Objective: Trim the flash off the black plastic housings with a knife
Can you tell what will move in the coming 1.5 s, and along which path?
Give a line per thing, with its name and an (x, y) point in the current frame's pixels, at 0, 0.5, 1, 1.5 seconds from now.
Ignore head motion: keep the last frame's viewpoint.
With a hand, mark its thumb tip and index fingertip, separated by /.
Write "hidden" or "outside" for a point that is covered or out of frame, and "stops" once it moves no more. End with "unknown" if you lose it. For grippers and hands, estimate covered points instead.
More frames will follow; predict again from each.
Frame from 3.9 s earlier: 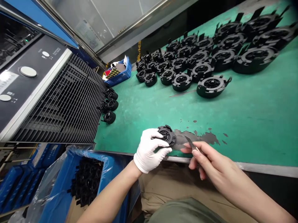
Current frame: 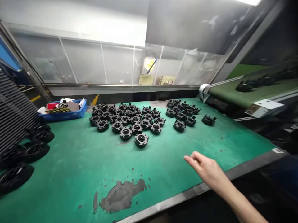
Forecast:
black round plastic housing: (209, 120) (208, 120) (191, 140) (169, 171)
slim metal trimming knife: hidden hidden (229, 155) (191, 198)
right hand: (183, 156)/(192, 163) (205, 121)/(209, 117) (205, 150)/(195, 149) (183, 197)/(171, 192)

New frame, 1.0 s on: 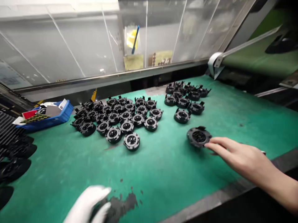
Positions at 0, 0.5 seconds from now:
black round plastic housing: (199, 137) (162, 196)
slim metal trimming knife: (262, 153) (200, 216)
right hand: (221, 145)/(207, 143) (189, 211)/(172, 206)

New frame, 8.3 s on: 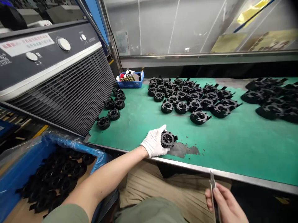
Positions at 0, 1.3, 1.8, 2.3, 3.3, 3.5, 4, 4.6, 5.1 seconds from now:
black round plastic housing: (168, 140) (171, 150) stops
left hand: (167, 150)/(165, 125) (179, 167)/(173, 143) (180, 164)/(174, 145) (179, 166)/(174, 144) (180, 165)/(174, 147) (180, 166)/(174, 147) (180, 166)/(171, 148) (180, 166)/(174, 145) (179, 166)/(174, 142)

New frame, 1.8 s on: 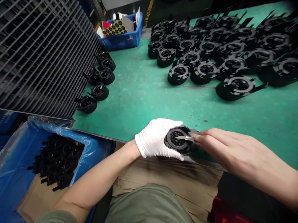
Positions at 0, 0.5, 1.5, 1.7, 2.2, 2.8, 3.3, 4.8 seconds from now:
slim metal trimming knife: (188, 138) (188, 140) (193, 142) (194, 142) (183, 144) (192, 143) hidden (194, 155)
left hand: (193, 166)/(183, 133) (190, 166)/(184, 131) (191, 166)/(183, 136) (191, 166)/(183, 134) (190, 164)/(178, 136) (190, 166)/(183, 132) (189, 164)/(184, 128) (189, 156)/(180, 138)

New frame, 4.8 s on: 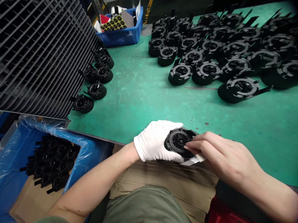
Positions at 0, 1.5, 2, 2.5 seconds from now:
black round plastic housing: (180, 142) (182, 143) (182, 142) (191, 142)
slim metal trimming knife: (196, 160) (216, 157) (226, 156) (238, 134)
left hand: (190, 160)/(181, 141) (189, 158)/(185, 130) (188, 158)/(186, 129) (200, 163)/(183, 120)
right hand: (196, 146)/(190, 145) (218, 142)/(201, 138) (206, 141)/(211, 142) (234, 142)/(224, 127)

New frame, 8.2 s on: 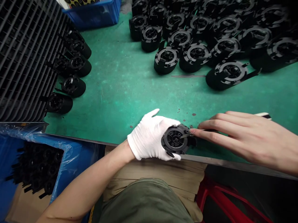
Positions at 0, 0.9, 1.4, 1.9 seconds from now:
right hand: (218, 133)/(191, 130) (223, 139)/(197, 130) (218, 138)/(194, 131) (219, 139)/(192, 129)

